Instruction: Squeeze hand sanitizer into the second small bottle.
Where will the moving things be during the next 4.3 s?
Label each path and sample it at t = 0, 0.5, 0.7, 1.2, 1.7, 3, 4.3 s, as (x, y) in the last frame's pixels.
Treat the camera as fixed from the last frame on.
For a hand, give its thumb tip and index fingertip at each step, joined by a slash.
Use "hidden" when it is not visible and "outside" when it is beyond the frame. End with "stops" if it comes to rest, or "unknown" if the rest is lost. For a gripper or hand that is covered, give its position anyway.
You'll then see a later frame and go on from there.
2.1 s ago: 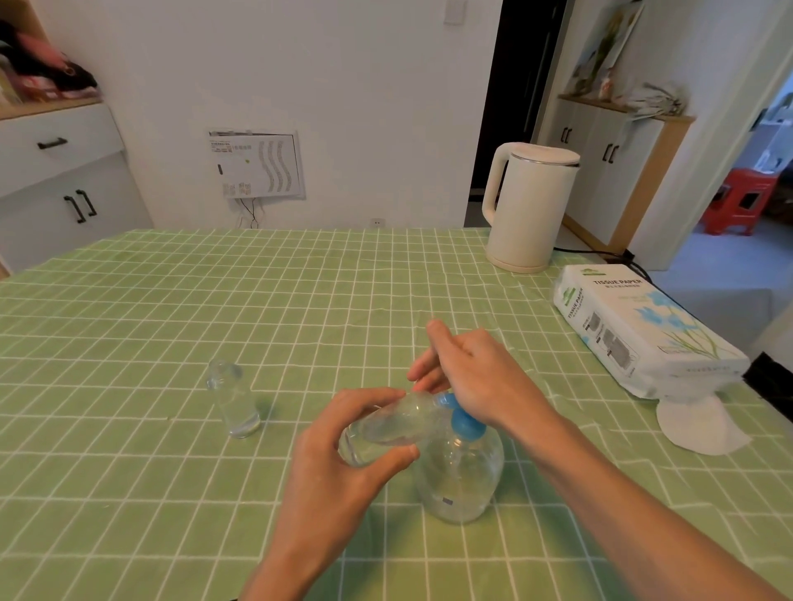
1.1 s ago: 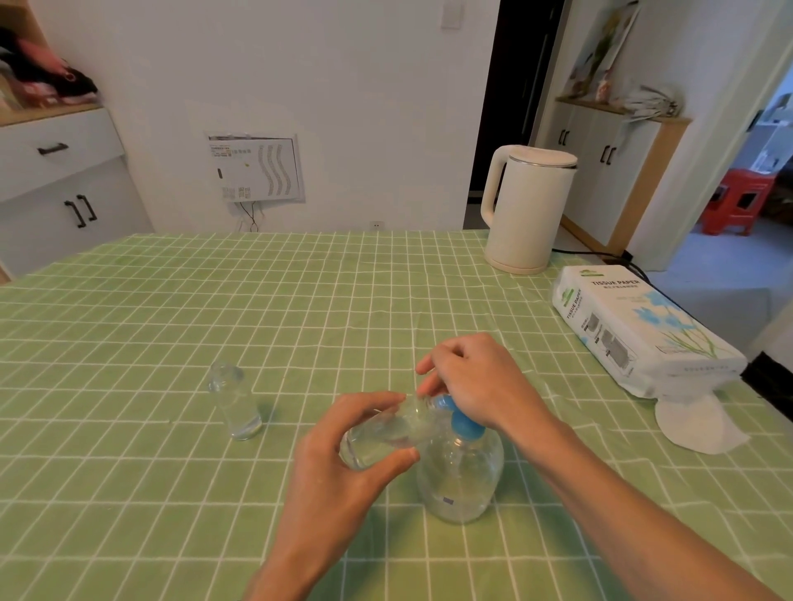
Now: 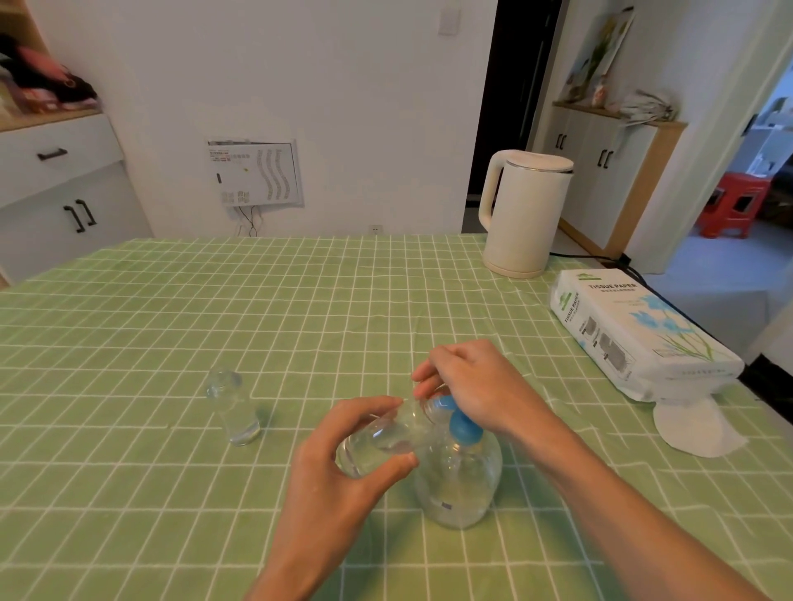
right hand: (430, 351)/(412, 382) (432, 342)/(409, 383) (432, 345)/(410, 382) (433, 349)/(412, 380) (429, 355)/(413, 386) (431, 362)/(415, 394) (429, 358)/(431, 385)

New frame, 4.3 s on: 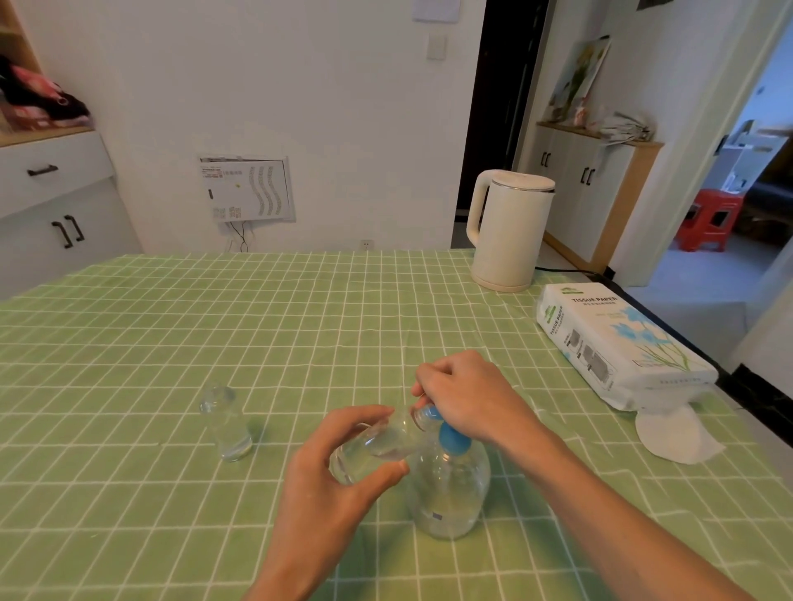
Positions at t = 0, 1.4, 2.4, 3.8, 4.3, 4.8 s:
right hand: (419, 370)/(422, 397) (423, 376)/(411, 410) (423, 371)/(420, 405) (424, 379)/(410, 413) (424, 370)/(423, 401) (424, 371)/(414, 406)

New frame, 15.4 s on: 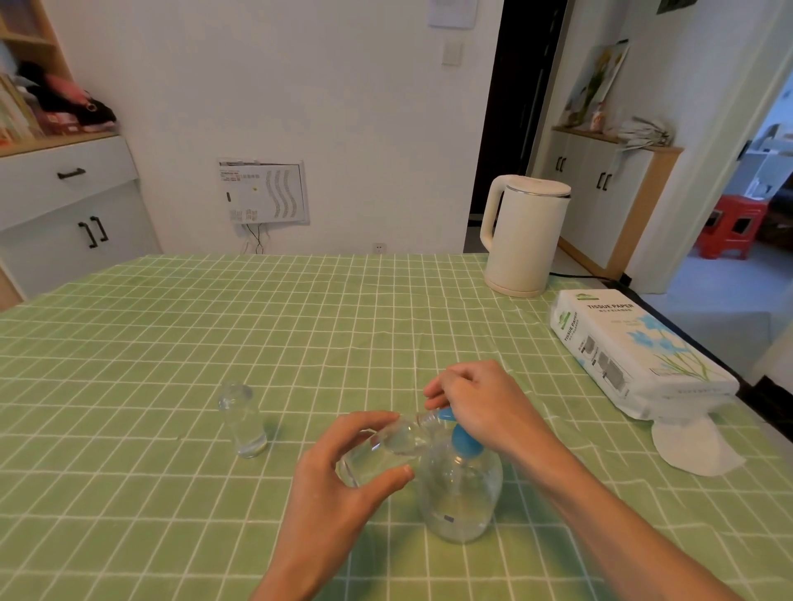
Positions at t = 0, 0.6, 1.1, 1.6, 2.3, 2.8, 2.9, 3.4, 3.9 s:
right hand: (441, 377)/(421, 401) (441, 386)/(421, 409) (445, 380)/(424, 408) (444, 378)/(437, 406) (443, 381)/(422, 408) (442, 386)/(420, 411) (442, 385)/(421, 410) (443, 382)/(420, 406) (444, 380)/(424, 403)

